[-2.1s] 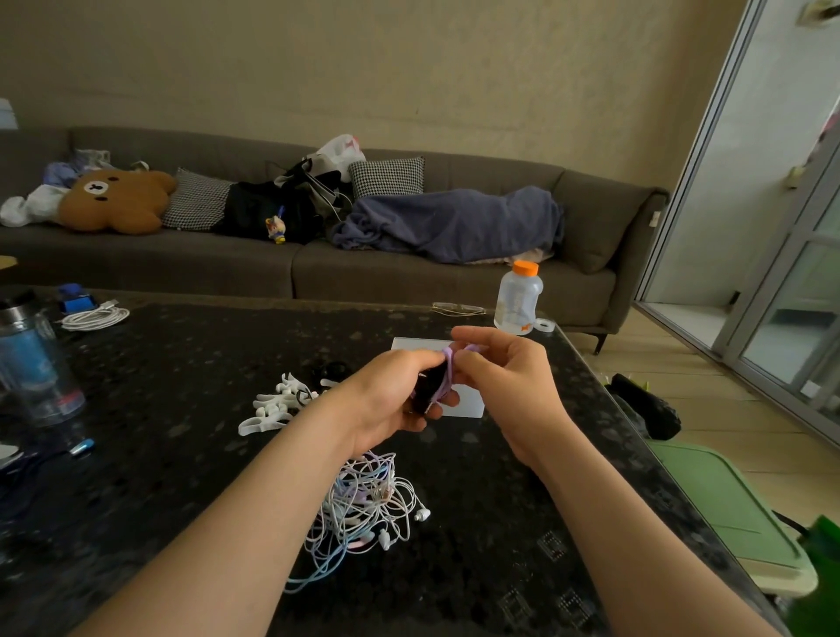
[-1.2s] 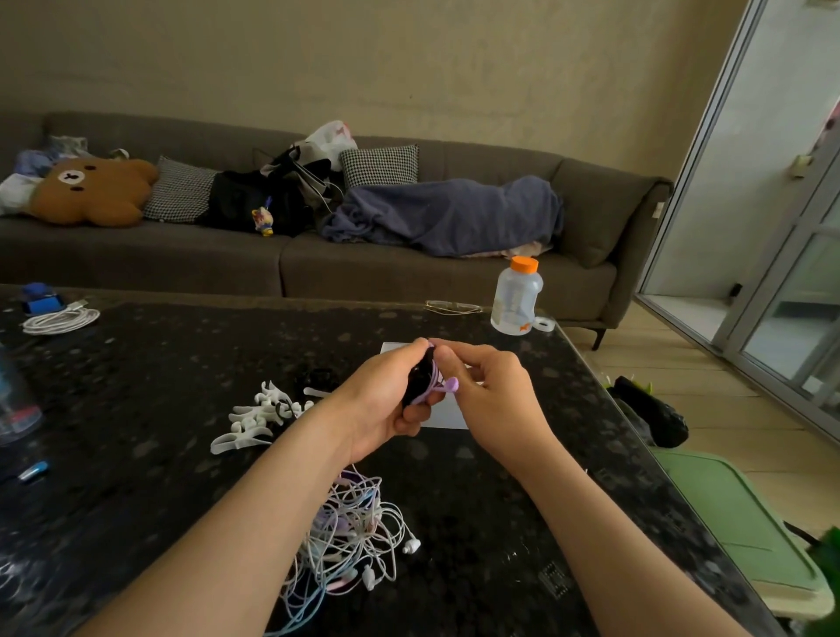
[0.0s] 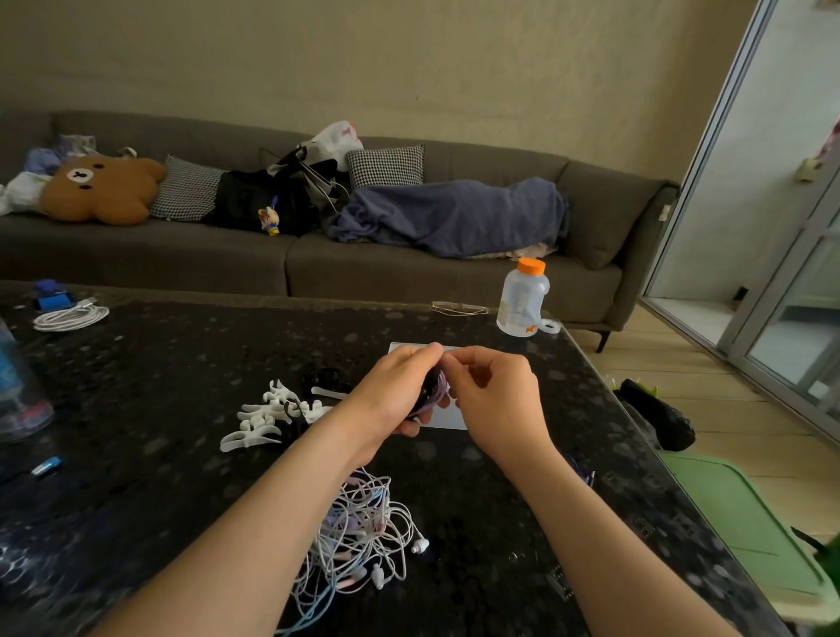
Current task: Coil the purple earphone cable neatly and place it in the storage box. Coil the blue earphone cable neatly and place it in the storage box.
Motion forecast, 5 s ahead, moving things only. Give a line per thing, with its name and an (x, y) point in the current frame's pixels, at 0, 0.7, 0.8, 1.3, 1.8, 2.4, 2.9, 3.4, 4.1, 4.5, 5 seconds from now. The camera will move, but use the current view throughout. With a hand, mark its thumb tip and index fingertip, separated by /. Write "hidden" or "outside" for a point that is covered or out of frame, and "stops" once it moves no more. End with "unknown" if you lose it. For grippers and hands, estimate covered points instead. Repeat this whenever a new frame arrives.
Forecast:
purple earphones coiled on black winder: (432, 387) (372, 371) (375, 374) (394, 380) (415, 387) (431, 381) (423, 416) (412, 407) (414, 393) stops
clear plastic storage box with hinged lid: (445, 391) (445, 391) (439, 385) (436, 397) (442, 413) (446, 404) (447, 409) (438, 399) stops
tangled bunch of white and pastel earphones: (360, 532) (360, 532) (360, 532) (360, 532) (360, 532) (360, 532) (360, 532) (360, 532) (350, 523) (360, 504) (398, 504)
light blue earphone cable: (312, 600) (312, 600) (312, 600) (312, 600) (312, 600) (312, 600) (312, 600) (312, 600) (312, 600) (317, 547) (364, 563)
left hand: (437, 343)/(448, 368) (377, 366)/(379, 392) (384, 370)/(378, 382) (393, 397)/(397, 414) (427, 384)/(422, 396) (437, 384)/(425, 372) (416, 403)/(399, 385) (398, 389)/(392, 384) (346, 411)/(348, 423) (368, 395)/(370, 429) (400, 515)/(376, 438)
right hand: (448, 359)/(438, 356) (430, 409)/(425, 368) (432, 417)/(426, 371) (431, 418)/(417, 375) (461, 357)/(443, 325) (460, 394)/(451, 355) (460, 402)/(447, 373) (418, 421)/(437, 372) (345, 468)/(357, 484) (403, 418)/(395, 430) (457, 430)/(450, 403)

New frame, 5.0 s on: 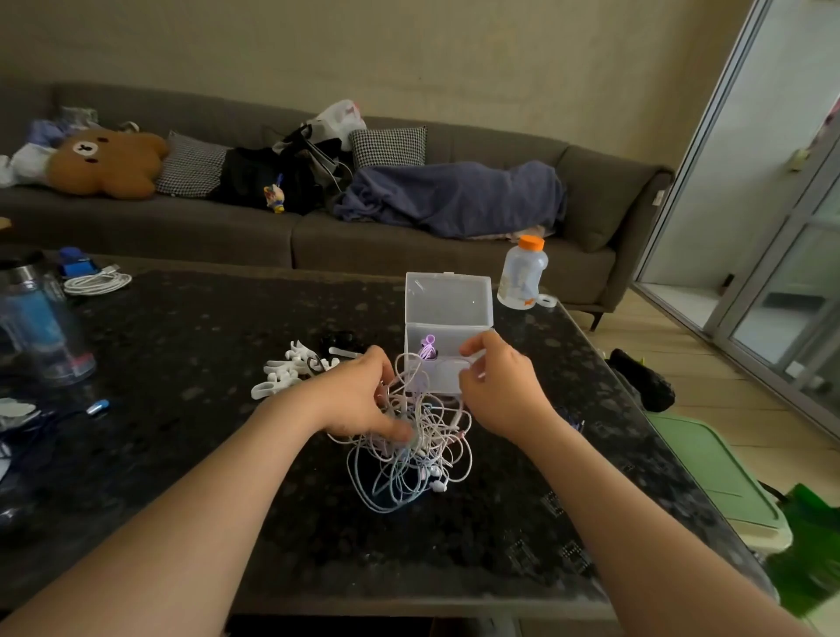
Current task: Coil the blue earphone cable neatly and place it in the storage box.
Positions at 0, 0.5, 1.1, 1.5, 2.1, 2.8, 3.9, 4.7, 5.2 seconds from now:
tangled bunch of white and pastel earphones: (413, 440) (401, 439) (418, 398) (429, 435) (419, 430) (408, 418) (418, 455) (422, 463) (393, 447)
light blue earphone cable: (387, 483) (397, 485) (459, 353) (458, 389) (433, 396) (473, 360) (487, 348) (484, 367) (431, 379)
left hand: (419, 442)/(396, 383) (416, 421)/(401, 384) (443, 405)/(374, 358) (401, 346)/(390, 393) (398, 404)/(376, 402) (366, 422)/(356, 392) (406, 456)/(422, 416) (464, 382)/(459, 405) (433, 342)/(436, 373)
right hand: (466, 377)/(461, 354) (417, 443)/(441, 464) (511, 289)/(487, 307) (503, 337)/(495, 345) (431, 391)/(456, 431) (538, 276)/(503, 288) (562, 281)/(547, 270) (544, 307)/(542, 277) (445, 338)/(435, 289)

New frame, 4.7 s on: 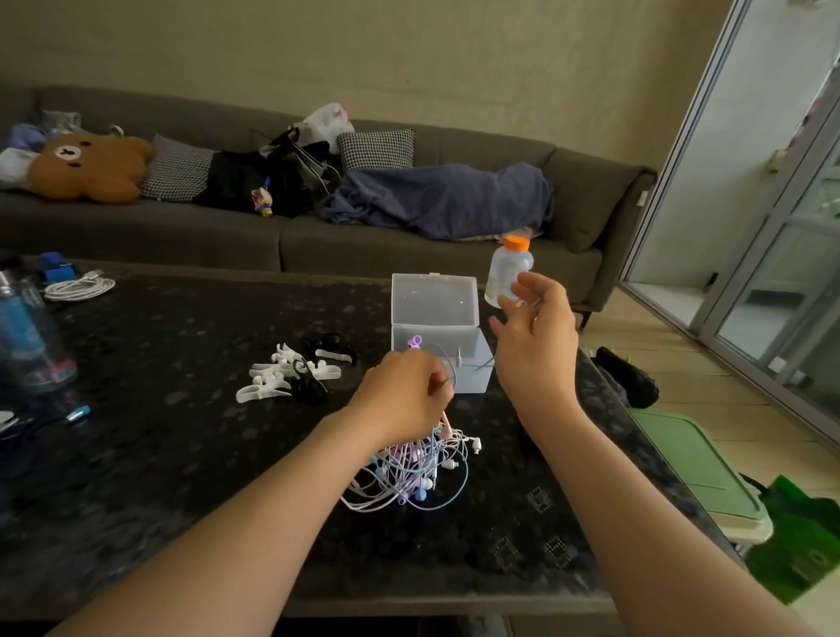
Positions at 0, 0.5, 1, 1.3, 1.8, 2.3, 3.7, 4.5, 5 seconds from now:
tangled bunch of white and pastel earphones: (407, 462) (377, 448) (363, 432) (360, 436) (363, 437) (368, 436) (377, 467) (394, 404) (409, 425)
light blue earphone cable: (466, 365) (412, 378) (410, 321) (421, 357) (436, 319) (425, 370) (425, 477) (449, 364) (432, 325)
left hand: (447, 382)/(443, 404) (416, 341)/(419, 372) (393, 302)/(400, 310) (398, 325)/(405, 336) (385, 361)/(384, 377) (388, 352)/(383, 383) (393, 463)/(385, 446) (367, 421)/(354, 414) (425, 375)/(425, 375)
right hand: (524, 305)/(522, 276) (427, 338)/(416, 289) (415, 382)/(409, 395) (468, 293)/(441, 322) (494, 269)/(483, 298) (446, 386)/(448, 333) (394, 425)/(385, 418) (510, 289)/(498, 290) (471, 280)/(466, 284)

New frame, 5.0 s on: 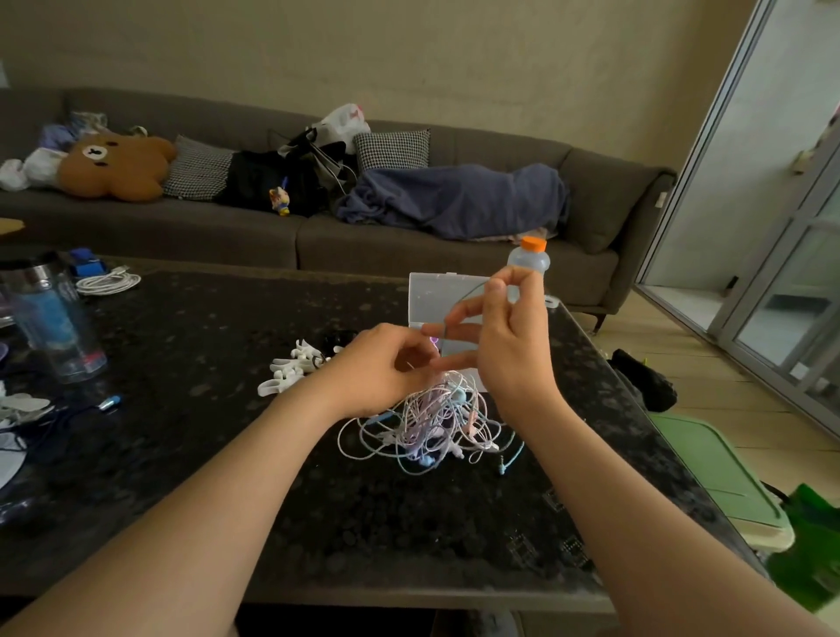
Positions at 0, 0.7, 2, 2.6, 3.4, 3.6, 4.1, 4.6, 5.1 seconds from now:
tangled bunch of white and pastel earphones: (429, 420) (421, 449) (408, 434) (375, 458) (386, 443) (387, 434) (390, 437) (383, 440) (387, 444)
light blue earphone cable: (453, 322) (399, 321) (542, 300) (452, 419) (474, 444) (484, 449) (487, 451) (492, 475) (492, 475)
left hand: (445, 372)/(445, 372) (365, 284)/(371, 293) (422, 366)/(427, 388) (416, 355)/(420, 381) (412, 372)/(410, 378) (417, 368)/(404, 378) (424, 368)/(426, 371) (394, 387)/(405, 374) (368, 465)/(381, 442)
right hand: (493, 278)/(488, 283) (423, 418)/(422, 406) (517, 262)/(500, 256) (482, 344)/(502, 365) (438, 364)/(432, 377) (434, 365)/(436, 371) (463, 317)/(447, 334) (475, 419)/(462, 399) (392, 482)/(399, 438)

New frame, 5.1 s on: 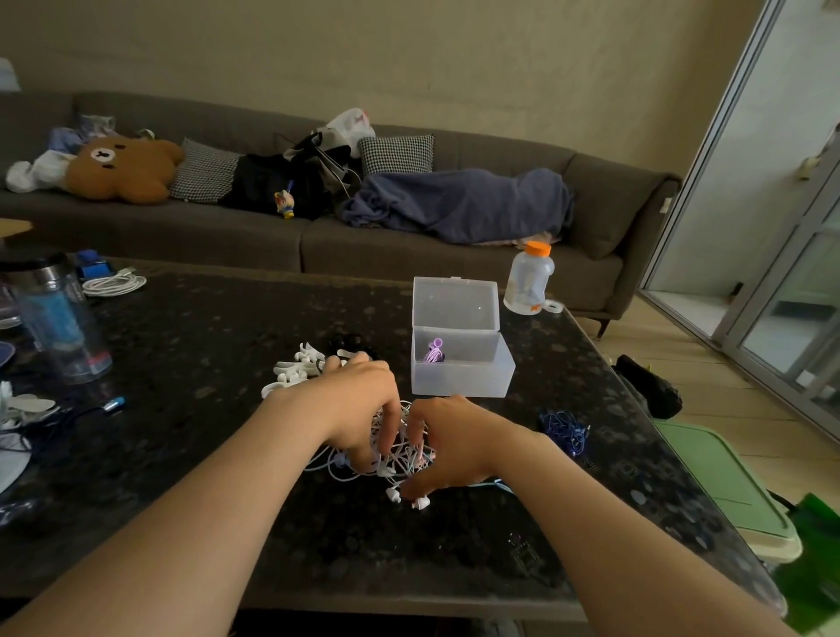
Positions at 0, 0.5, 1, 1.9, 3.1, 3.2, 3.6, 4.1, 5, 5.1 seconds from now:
tangled bunch of white and pastel earphones: (391, 449) (386, 435) (393, 428) (399, 446) (395, 442) (395, 443) (393, 438) (397, 439) (392, 428) (386, 425)
light blue earphone cable: (492, 485) (502, 467) (406, 325) (454, 311) (461, 395) (463, 405) (501, 482) (509, 489) (492, 459) (492, 459)
left hand: (372, 470)/(385, 447) (420, 350)/(423, 364) (367, 264)/(378, 273) (468, 389)/(469, 389) (398, 370)/(431, 374) (408, 376)/(439, 378) (413, 355)/(404, 350) (401, 405)/(399, 394) (377, 282)/(393, 296) (365, 264)/(381, 274)
right hand: (396, 488)/(404, 443) (412, 401)/(421, 375) (447, 425)/(446, 436) (489, 267)/(480, 284) (504, 378)/(515, 364) (485, 370)/(492, 347) (416, 383)/(403, 359) (410, 374)/(417, 378) (433, 384)/(450, 408) (444, 408)/(456, 419)

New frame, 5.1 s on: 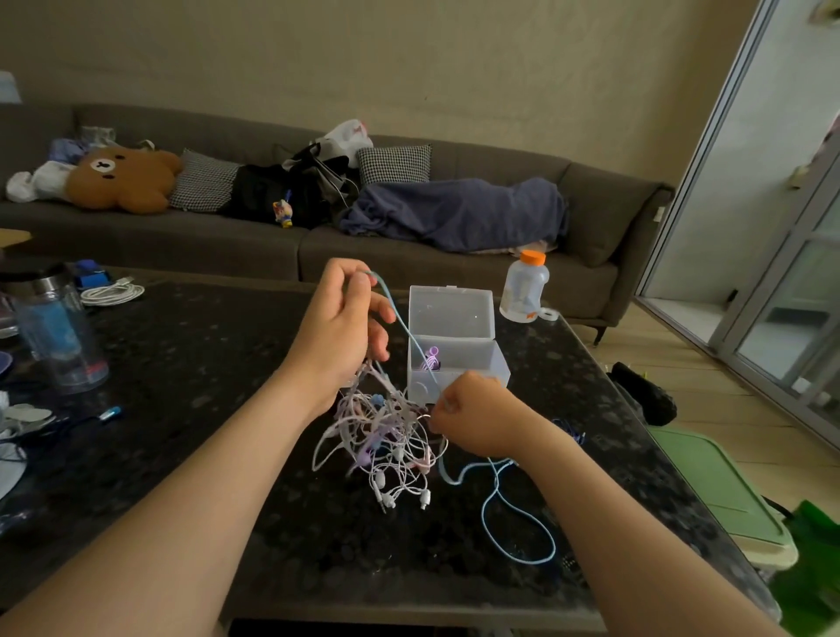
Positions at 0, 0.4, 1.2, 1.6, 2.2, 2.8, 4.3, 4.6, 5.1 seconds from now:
tangled bunch of white and pastel earphones: (381, 433) (376, 451) stops
light blue earphone cable: (486, 466) (459, 433) (465, 445) (463, 441) (474, 338) (441, 397) (504, 366) (469, 422) (511, 483)
left hand: (360, 274)/(375, 284) (435, 389)/(414, 379) (387, 394)/(381, 394) (386, 392)/(397, 401) (397, 375)/(406, 406) (382, 377)/(400, 394) (426, 383)/(449, 394) (401, 365)/(422, 373) (422, 365)/(422, 343)
right hand: (439, 416)/(451, 427) (492, 294)/(462, 343) (447, 431)/(479, 395) (446, 425)/(478, 463) (550, 274)/(497, 285) (444, 369)/(471, 403) (543, 336)/(535, 331) (499, 435)/(516, 395) (426, 446)/(426, 371)

